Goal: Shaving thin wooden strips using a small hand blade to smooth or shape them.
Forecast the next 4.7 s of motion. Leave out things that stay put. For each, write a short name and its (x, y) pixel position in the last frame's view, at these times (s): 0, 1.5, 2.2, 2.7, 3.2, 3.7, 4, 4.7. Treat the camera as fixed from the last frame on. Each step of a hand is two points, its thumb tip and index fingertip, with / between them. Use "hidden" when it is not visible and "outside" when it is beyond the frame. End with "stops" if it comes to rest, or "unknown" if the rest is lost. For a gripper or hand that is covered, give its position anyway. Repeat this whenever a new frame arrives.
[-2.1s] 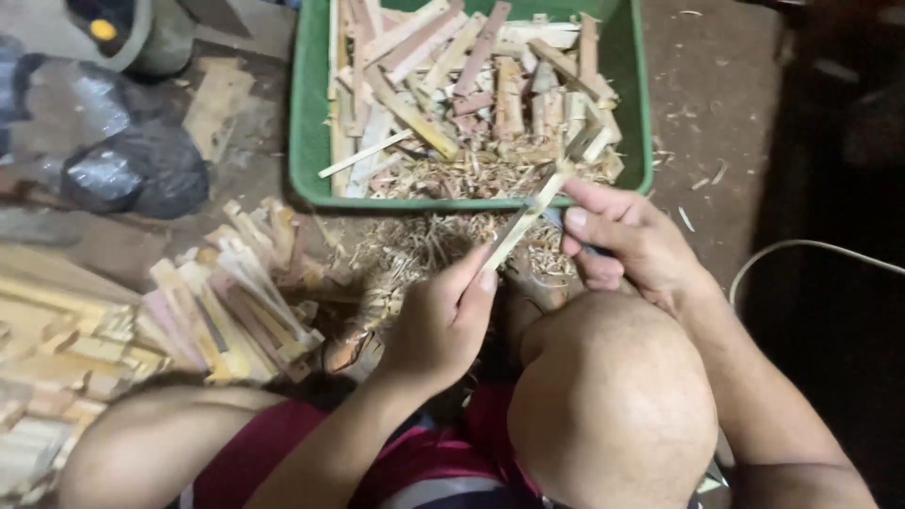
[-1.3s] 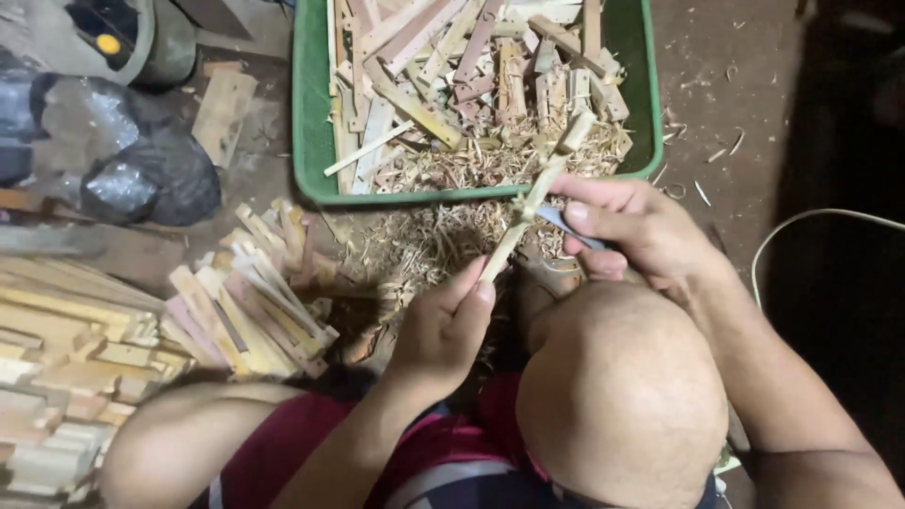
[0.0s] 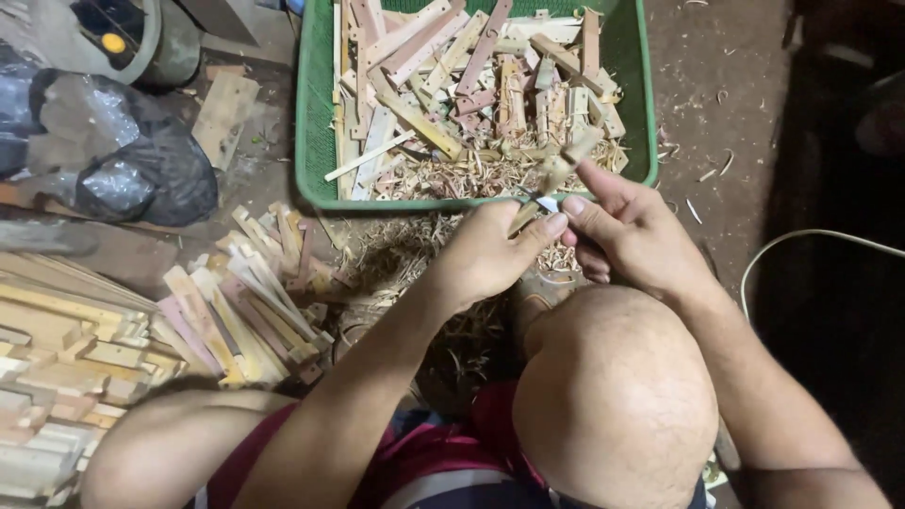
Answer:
long-handled carving knife: (601, 247) (603, 246) (594, 229) (559, 193) (438, 210) (317, 339) (317, 272) (563, 141)
notched wooden strip: (526, 215) (527, 247) (519, 257) (494, 262) (248, 280) (166, 323) (156, 348) hidden
left hand: (570, 207)/(541, 243) (523, 289)/(538, 280) (516, 274)/(534, 265) (497, 274)/(511, 264) (304, 275)/(309, 246) (201, 328)/(178, 307) (335, 275)/(339, 277) (452, 108)/(442, 93)
right hand: (569, 200)/(561, 149) (585, 214)/(558, 201) (595, 197)/(569, 149) (566, 195)/(552, 167) (296, 189)/(310, 191) (182, 289)/(184, 295) (229, 157)/(239, 176) (555, 94)/(563, 84)

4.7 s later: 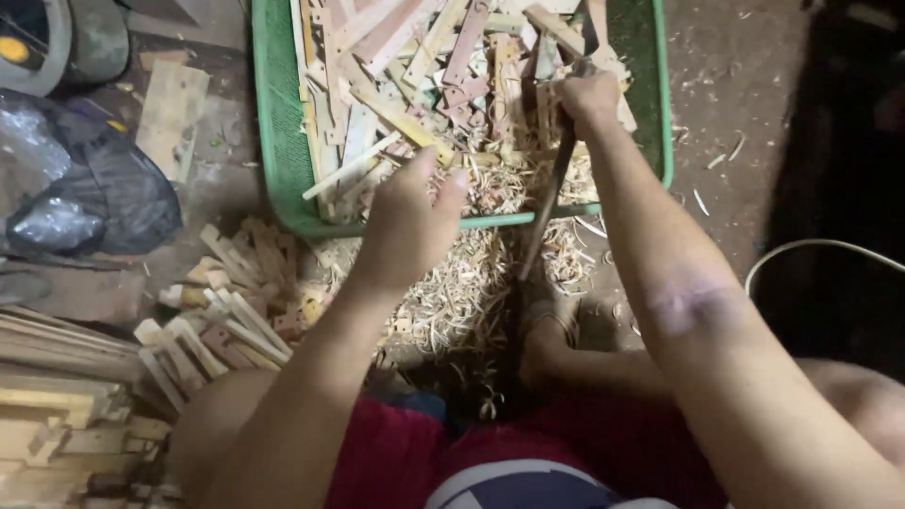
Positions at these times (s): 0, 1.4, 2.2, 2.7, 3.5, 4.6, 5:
long-handled carving knife: (566, 148) (528, 207) (517, 204) (707, 382) (736, 370) (717, 389) (687, 379)
pale notched wooden strip with holes: hidden (419, 180) (421, 160) (480, 171) (475, 289) (534, 293) (578, 314)
left hand: (458, 175)/(441, 141) (423, 186)/(417, 159) (432, 198)/(440, 176) (492, 210)/(504, 190) (640, 321)/(560, 272) (576, 250)/(578, 258) (588, 270)/(587, 283)
right hand: (557, 97)/(565, 82) (485, 146)/(498, 146) (463, 100)/(479, 129) (554, 170)/(565, 229) (686, 240)/(656, 252) (652, 265)/(616, 217) (609, 269)/(586, 210)

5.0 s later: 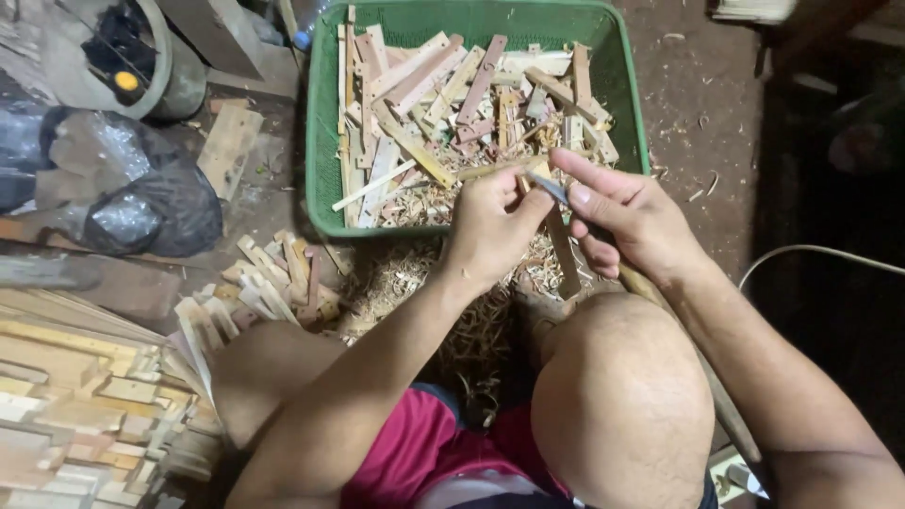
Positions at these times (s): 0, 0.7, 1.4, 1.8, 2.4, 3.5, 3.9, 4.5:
pale notched wooden strip with holes: (552, 226) (540, 213) (520, 214) (450, 218) (463, 217) (501, 174) (505, 162) (553, 185)
left hand: (556, 186)/(558, 203) (547, 210)/(550, 226) (504, 240)/(499, 232) (566, 202)/(520, 214) (550, 204)/(521, 215) (440, 137)/(442, 136) (466, 149)/(463, 149) (533, 220)/(546, 203)
right hand: (575, 195)/(558, 158) (596, 194)/(570, 164) (595, 193)/(570, 178) (584, 201)/(567, 167) (599, 196)/(574, 166) (628, 183)/(606, 154) (620, 181)/(595, 176) (595, 193)/(584, 147)

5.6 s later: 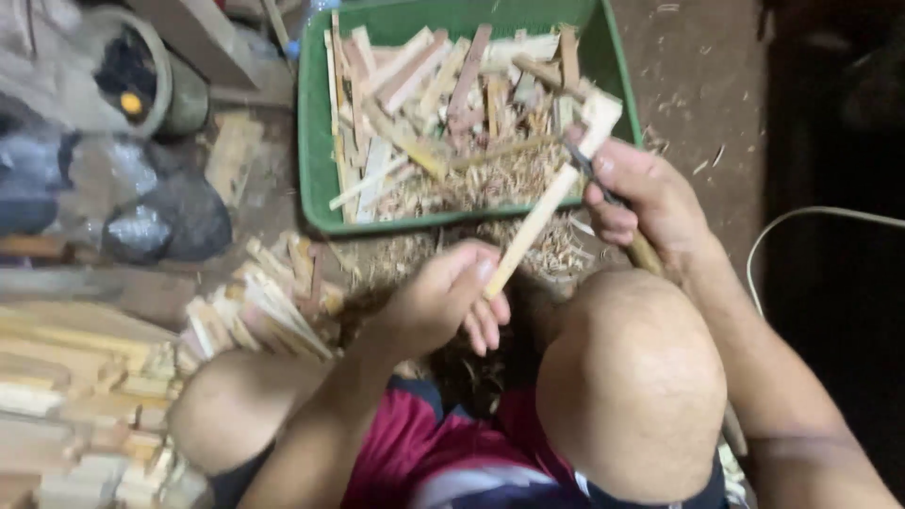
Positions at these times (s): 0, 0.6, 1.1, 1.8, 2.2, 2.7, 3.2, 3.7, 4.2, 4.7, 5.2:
pale notched wooden strip with holes: (540, 215) (551, 132) (545, 193) (521, 198) (510, 227) (514, 241) (527, 200) (511, 229) (485, 185) (548, 222) (548, 215)
left hand: (486, 258)/(510, 261) (501, 184)/(525, 164) (517, 248)/(526, 222) (472, 294)/(477, 251) (487, 269)/(492, 241) (491, 295)/(499, 267) (500, 284)/(501, 253) (481, 281)/(493, 268) (414, 215)/(449, 188) (529, 242)/(543, 239) (509, 276)/(528, 226)
right hand: (596, 170)/(574, 148) (571, 198)/(547, 153) (578, 179)/(553, 153) (571, 206)/(547, 163) (585, 186)/(564, 149) (591, 205)/(565, 182) (574, 207)/(550, 166) (599, 176)/(564, 156) (592, 178)/(590, 191) (605, 181)/(593, 183) (588, 206)/(559, 171)

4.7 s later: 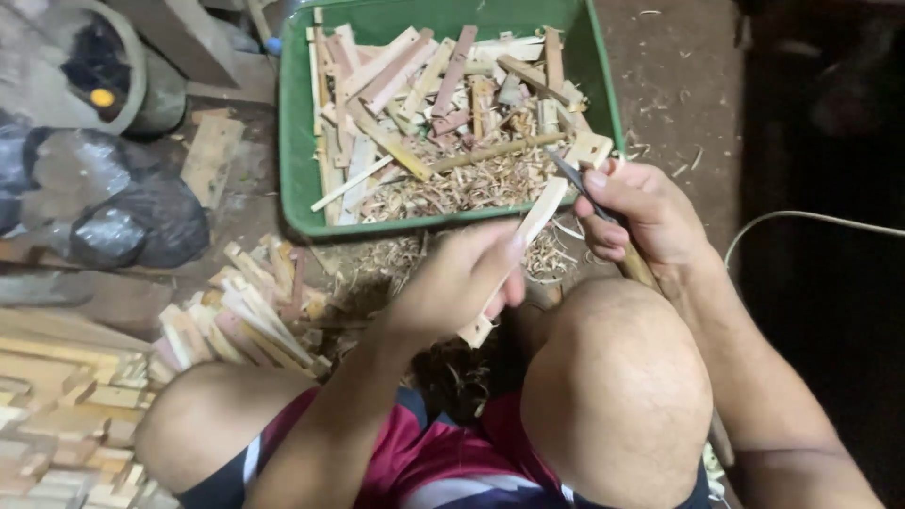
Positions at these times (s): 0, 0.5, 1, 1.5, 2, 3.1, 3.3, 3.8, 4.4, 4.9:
long-handled carving knife: (636, 269) (637, 280) (631, 290) (624, 291) (635, 279) (630, 274) (634, 273) (639, 288) (633, 289) (629, 288)
pale notched wooden strip with holes: (534, 226) (535, 220) (541, 191) (512, 195) (497, 249) (492, 263) (497, 253) (500, 288) (473, 231) (493, 221)
left hand: (516, 246)/(530, 243) (496, 280)/(515, 230) (479, 307)/(494, 265) (491, 246)/(506, 219) (457, 308)/(482, 289) (465, 313)/(480, 280) (463, 328)/(471, 293) (472, 342)/(477, 306) (432, 256)/(465, 255) (480, 254)/(495, 225)
right hand: (590, 186)/(579, 187) (574, 211)/(545, 176) (566, 218)/(548, 178) (560, 212)/(543, 164) (569, 213)/(537, 178) (572, 222)/(544, 206) (573, 208)/(551, 189) (586, 222)/(561, 205) (583, 222)/(559, 159) (587, 202)/(596, 202)

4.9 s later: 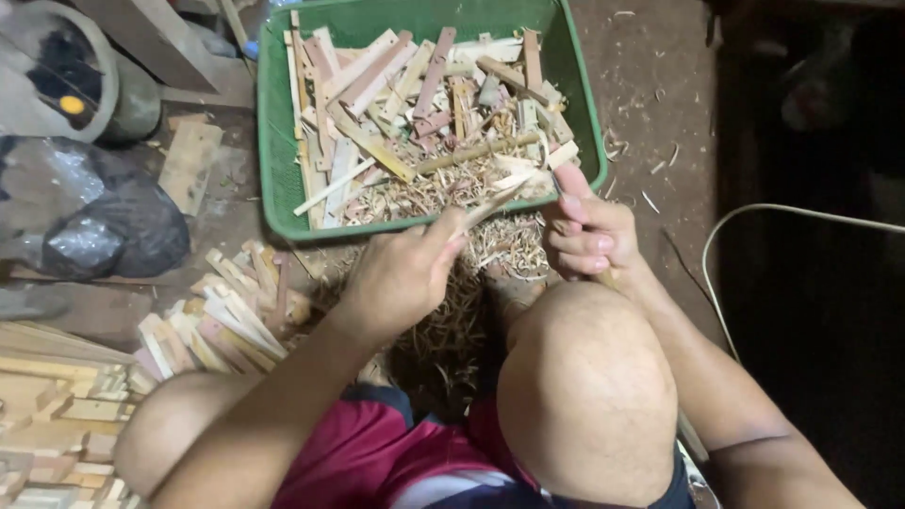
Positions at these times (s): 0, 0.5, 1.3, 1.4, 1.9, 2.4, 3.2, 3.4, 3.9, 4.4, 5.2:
long-handled carving knife: (608, 277) (609, 276) (608, 267) (614, 270) (605, 271) (616, 272) (593, 255) (586, 236) (307, 250) (265, 373) (378, 245)
pale notched wooden strip with holes: (474, 216) (492, 229) (501, 264) (493, 258) (501, 199) (441, 175) (459, 203) (452, 204) (131, 305) (173, 366) hidden
left hand: (462, 250)/(476, 220) (471, 253)/(486, 255) (515, 181)/(530, 203) (521, 194)/(540, 212) (506, 214)/(512, 196) (446, 152)/(450, 152) (408, 230)/(362, 164) (429, 247)/(429, 257) (154, 322)/(199, 318) (223, 386)/(204, 393) (325, 219)/(311, 202)
right hand: (565, 195)/(573, 195) (545, 201)/(520, 169) (562, 199)/(540, 156) (568, 195)/(547, 152) (557, 208)/(532, 145) (568, 190)/(543, 155) (550, 173)/(541, 185) (507, 146)/(504, 169) (136, 275)/(174, 280) (167, 373)/(179, 369) (293, 168)/(305, 179)

